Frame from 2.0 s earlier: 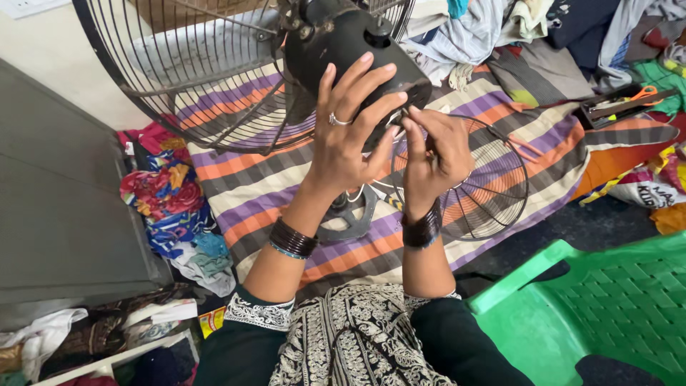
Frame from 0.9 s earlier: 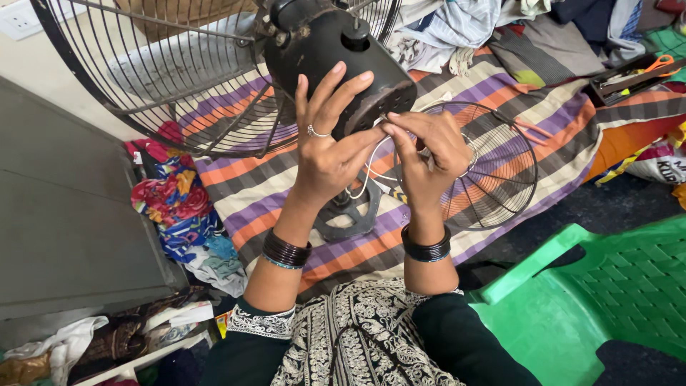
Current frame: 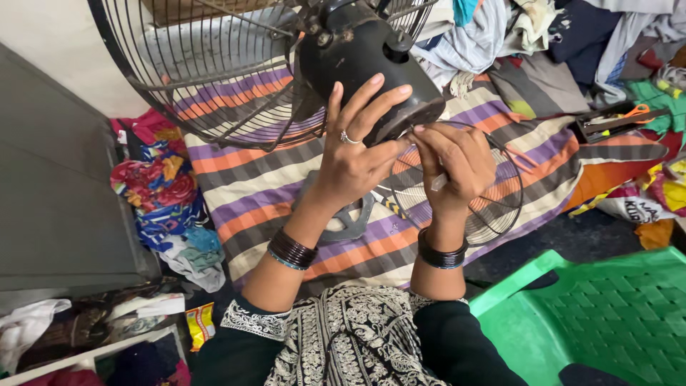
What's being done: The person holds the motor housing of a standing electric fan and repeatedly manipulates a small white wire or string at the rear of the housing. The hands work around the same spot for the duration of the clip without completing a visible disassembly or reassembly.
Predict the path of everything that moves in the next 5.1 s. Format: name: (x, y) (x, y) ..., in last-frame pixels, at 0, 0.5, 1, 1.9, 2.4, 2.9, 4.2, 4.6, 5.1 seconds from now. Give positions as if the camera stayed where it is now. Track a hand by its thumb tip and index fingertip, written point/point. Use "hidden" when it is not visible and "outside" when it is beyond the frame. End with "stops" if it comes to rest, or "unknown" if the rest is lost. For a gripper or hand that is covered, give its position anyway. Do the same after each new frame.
black pedestal fan: (343, 59) (342, 57) (336, 56) (328, 65) (329, 63) (330, 62) (336, 66) (331, 60) (348, 49)
small metal hand tool: (438, 182) (409, 173) (400, 173) (395, 185) (402, 166) (411, 168) (414, 193) hidden hidden
left hand: (408, 147)/(404, 148) (406, 150)/(396, 154) (399, 143)/(391, 150) (390, 147)/(379, 153) (383, 144)/(378, 153) (392, 144)/(385, 151) (400, 151)/(401, 149) (396, 144)/(396, 142) (385, 138)/(383, 131)
right hand: (409, 130)/(422, 129) (404, 125)/(421, 125) (403, 129)/(412, 123) (390, 136)/(398, 130) (393, 130)/(399, 131) (398, 133)/(404, 136) (412, 143)/(415, 138) (434, 140)/(435, 134) (430, 110)/(437, 100)

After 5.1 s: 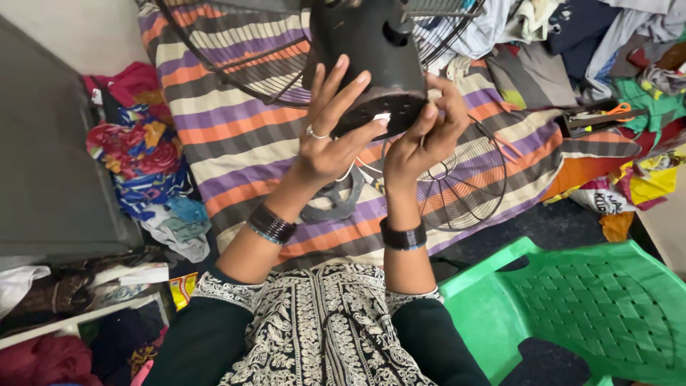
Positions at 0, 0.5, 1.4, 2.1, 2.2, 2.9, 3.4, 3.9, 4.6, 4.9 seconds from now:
black pedestal fan: (356, 38) (361, 16) (370, 38) (345, 51) (342, 50) (343, 58) (342, 55) (342, 57) (347, 61) (350, 58)
small metal hand tool: hidden hidden hidden (411, 187) (410, 185) (405, 188) (400, 176) (410, 189) (404, 174) (404, 177)
left hand: (385, 130)/(384, 123) (384, 98)/(387, 97) (391, 134)/(398, 130) (394, 145)/(398, 142) (393, 145)/(397, 142) (399, 149)/(400, 147) (397, 152)/(400, 151) stops
right hand: (432, 106)/(438, 96) (435, 65)/(441, 54) (429, 116)/(437, 112) (414, 135)/(418, 130) (413, 133)/(419, 129) (408, 137)/(415, 136) stops

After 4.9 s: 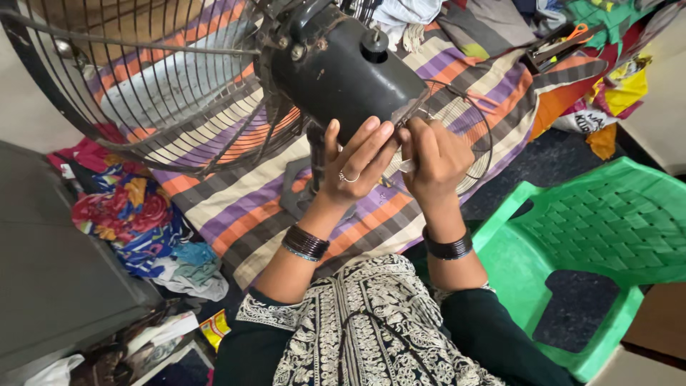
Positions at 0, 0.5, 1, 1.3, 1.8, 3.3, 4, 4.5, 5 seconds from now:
small metal hand tool: (407, 166) (409, 165) (418, 166) (405, 170) (412, 166) (410, 178) (407, 177) (414, 180) (409, 184)
right hand: (403, 125)/(411, 124) (404, 131)/(412, 129) (405, 133)/(412, 130) (406, 129)/(415, 127) (405, 130)/(410, 132) (408, 133)/(415, 123) (406, 129)/(416, 127) (410, 133)/(418, 131) (422, 129)/(418, 122)

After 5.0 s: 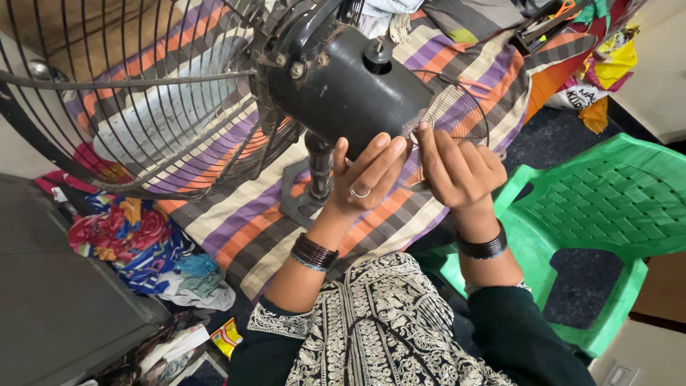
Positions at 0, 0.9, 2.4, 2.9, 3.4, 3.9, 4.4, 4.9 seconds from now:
black pedestal fan: (316, 77) (315, 78) (316, 65) (329, 75) (340, 72) (344, 78) stops
small metal hand tool: (421, 186) (426, 175) hidden (429, 180) (423, 179) (420, 176) stops
left hand: (400, 150)/(404, 146) (401, 152)/(406, 148) (401, 150)/(413, 131) (416, 140)/(421, 130) (420, 131)/(416, 130) (431, 133)/(422, 133) (433, 132)/(430, 129) (435, 133)/(431, 131)
right hand: (428, 126)/(424, 120) (408, 131)/(420, 129) (414, 154)/(421, 152) (421, 141)/(426, 134) (420, 138)/(428, 131) (424, 138)/(430, 131) (412, 142)/(425, 137) (416, 137)/(426, 137)

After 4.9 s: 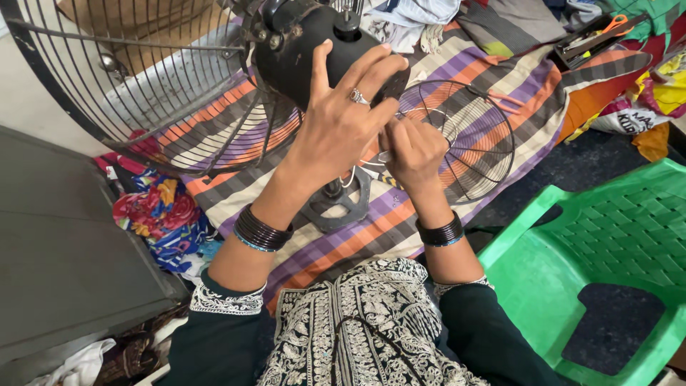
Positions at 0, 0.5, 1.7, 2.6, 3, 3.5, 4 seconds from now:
black pedestal fan: (295, 54) (294, 57) (296, 54) (291, 56) (284, 60) (247, 68) (257, 66)
left hand: (388, 113)/(383, 111) (387, 120)/(381, 114) (389, 117)/(381, 117) (388, 117)/(392, 107) (375, 122)/(380, 113) (377, 55)/(381, 24) (376, 51)/(366, 46)
right hand: (383, 124)/(391, 122) (380, 131)/(392, 120) (382, 129)/(394, 116) (388, 139)/(390, 139) (378, 154)/(394, 134) (380, 179)/(385, 175) (376, 162)/(378, 140)

